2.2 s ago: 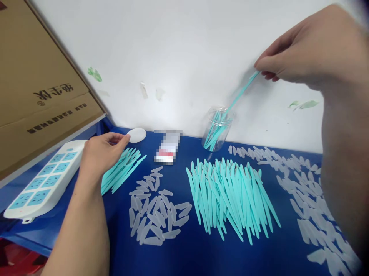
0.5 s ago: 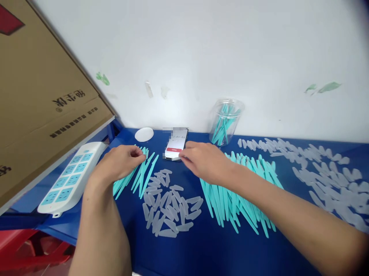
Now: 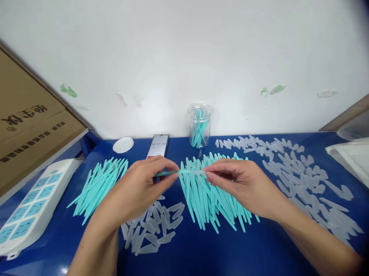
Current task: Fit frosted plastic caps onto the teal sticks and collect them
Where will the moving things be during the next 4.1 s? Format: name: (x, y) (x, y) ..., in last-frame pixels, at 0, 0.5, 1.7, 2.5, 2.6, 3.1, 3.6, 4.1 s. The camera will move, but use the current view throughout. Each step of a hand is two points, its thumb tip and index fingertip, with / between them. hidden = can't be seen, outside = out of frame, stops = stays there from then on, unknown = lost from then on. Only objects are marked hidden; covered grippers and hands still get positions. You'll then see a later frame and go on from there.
teal stick: (172, 173) (184, 171) (193, 177) (192, 179) (191, 180) (192, 183) (191, 188) (188, 178)
frosted plastic cap: (200, 173) (207, 173) (208, 174) (211, 173) (210, 174) (212, 180) (207, 185) (214, 179)
left hand: (174, 173)/(176, 175) (187, 173)/(194, 171) (196, 178)/(203, 177) (191, 180)/(197, 180) (191, 180)/(196, 182) (191, 183)/(192, 191) (200, 186)/(205, 191) (192, 179)/(195, 183)
right hand: (206, 177)/(200, 178) (213, 180)/(207, 172) (212, 173)/(205, 170) (215, 177)/(215, 182) (215, 177)/(215, 183) (214, 182)/(213, 187) (210, 185)/(209, 192) (212, 172)/(226, 191)

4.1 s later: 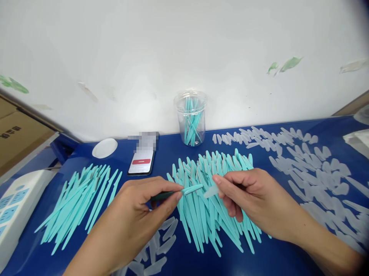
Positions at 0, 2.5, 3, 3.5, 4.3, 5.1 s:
clear plastic jar: (191, 119) (189, 122) (177, 124) (188, 123) stops
teal stick: hidden hidden hidden hidden (95, 197) (173, 188)
frosted plastic cap: hidden hidden hidden hidden (126, 194) (202, 183)
left hand: (181, 194)/(186, 198) (106, 148)/(105, 141) (92, 146)/(99, 146) (107, 184)/(97, 192) (111, 194)/(105, 199) (169, 192)/(182, 184)
right hand: (208, 183)/(228, 207) (178, 109)/(204, 93) (172, 89)/(189, 108) (173, 123)/(190, 97) (134, 195)/(136, 202) (209, 190)/(208, 188)

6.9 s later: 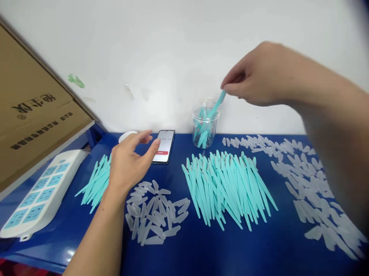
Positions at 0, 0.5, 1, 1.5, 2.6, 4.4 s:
teal stick: hidden (124, 178) (122, 178) (183, 168) (187, 166) hidden
frosted plastic cap: hidden (162, 193) (159, 191) (210, 166) (211, 165) hidden
left hand: (156, 140)/(151, 132) (130, 173)/(121, 175) (130, 170)/(124, 172) (178, 171)/(180, 177) (181, 171)/(189, 167) (131, 172)/(123, 172)

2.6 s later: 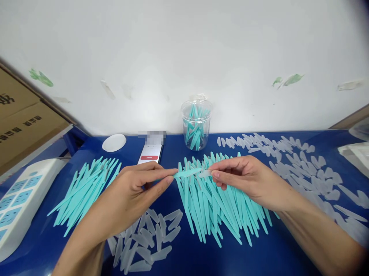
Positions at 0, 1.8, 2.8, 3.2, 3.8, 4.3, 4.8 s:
teal stick: hidden hidden (167, 184) (172, 188) (172, 189) (173, 179) (174, 172)
frosted plastic cap: hidden hidden (198, 179) (196, 187) (198, 187) (202, 177) (203, 172)
left hand: (170, 182)/(180, 176) (117, 182)/(107, 182) (163, 186)/(167, 193) (169, 188)/(175, 194) (173, 192)/(176, 197) (166, 183)/(178, 182) (167, 178)/(176, 171)
right hand: (213, 178)/(211, 183) (167, 217)/(167, 213) (200, 183)/(200, 185) (199, 188)/(199, 194) (202, 193)/(199, 196) (205, 179)/(206, 188) (208, 173)/(208, 181)

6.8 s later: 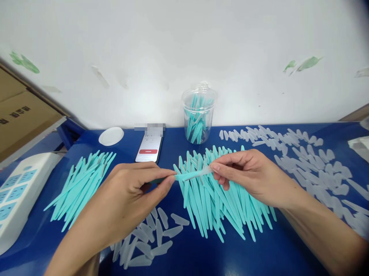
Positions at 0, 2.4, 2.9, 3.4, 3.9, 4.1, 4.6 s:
teal stick: hidden (91, 183) (179, 173) (188, 182) (187, 185) (184, 184) (189, 193)
frosted plastic cap: hidden hidden (212, 169) (219, 175) (215, 180) (214, 180) (209, 190)
left hand: (173, 178)/(177, 184) (97, 175)/(90, 178) (185, 176)/(182, 176) (196, 184)/(193, 186) (194, 187)/(191, 184) (192, 187)/(189, 184) (200, 195)/(204, 183)

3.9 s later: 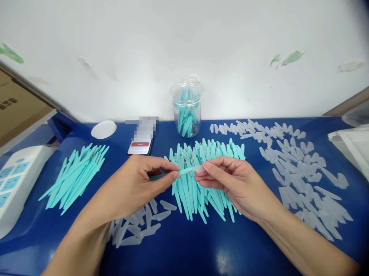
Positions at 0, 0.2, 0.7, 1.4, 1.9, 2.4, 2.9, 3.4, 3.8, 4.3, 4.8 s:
clear plastic jar: (187, 110) (187, 110) (187, 110) (187, 110) (187, 110) (187, 110) (187, 110) (187, 110) (187, 110) (178, 115) (189, 110)
teal stick: (174, 174) (171, 173) (175, 181) (172, 176) (171, 175) (174, 177) (178, 179) (157, 5) hidden hidden hidden
frosted plastic cap: (198, 169) (197, 169) (192, 177) (198, 171) (199, 171) (200, 171) (196, 176) outside hidden hidden hidden
left hand: (179, 176)/(179, 173) (177, 176)/(177, 174) (185, 183)/(190, 173) (176, 180)/(178, 183) (169, 178)/(178, 178) (172, 180)/(180, 182) (189, 183)/(195, 180) outside (187, 76)/(174, 56) (198, 94)/(184, 66) (204, 99)/(185, 74)
right hand: (204, 164)/(203, 170) (203, 166)/(201, 171) (195, 172)/(196, 181) (200, 168)/(202, 182) (204, 162)/(206, 185) (203, 163)/(205, 185) (195, 175)/(202, 195) (195, 193)/(209, 216) (195, 201)/(205, 218) (193, 207)/(202, 221) (191, 204)/(199, 217)

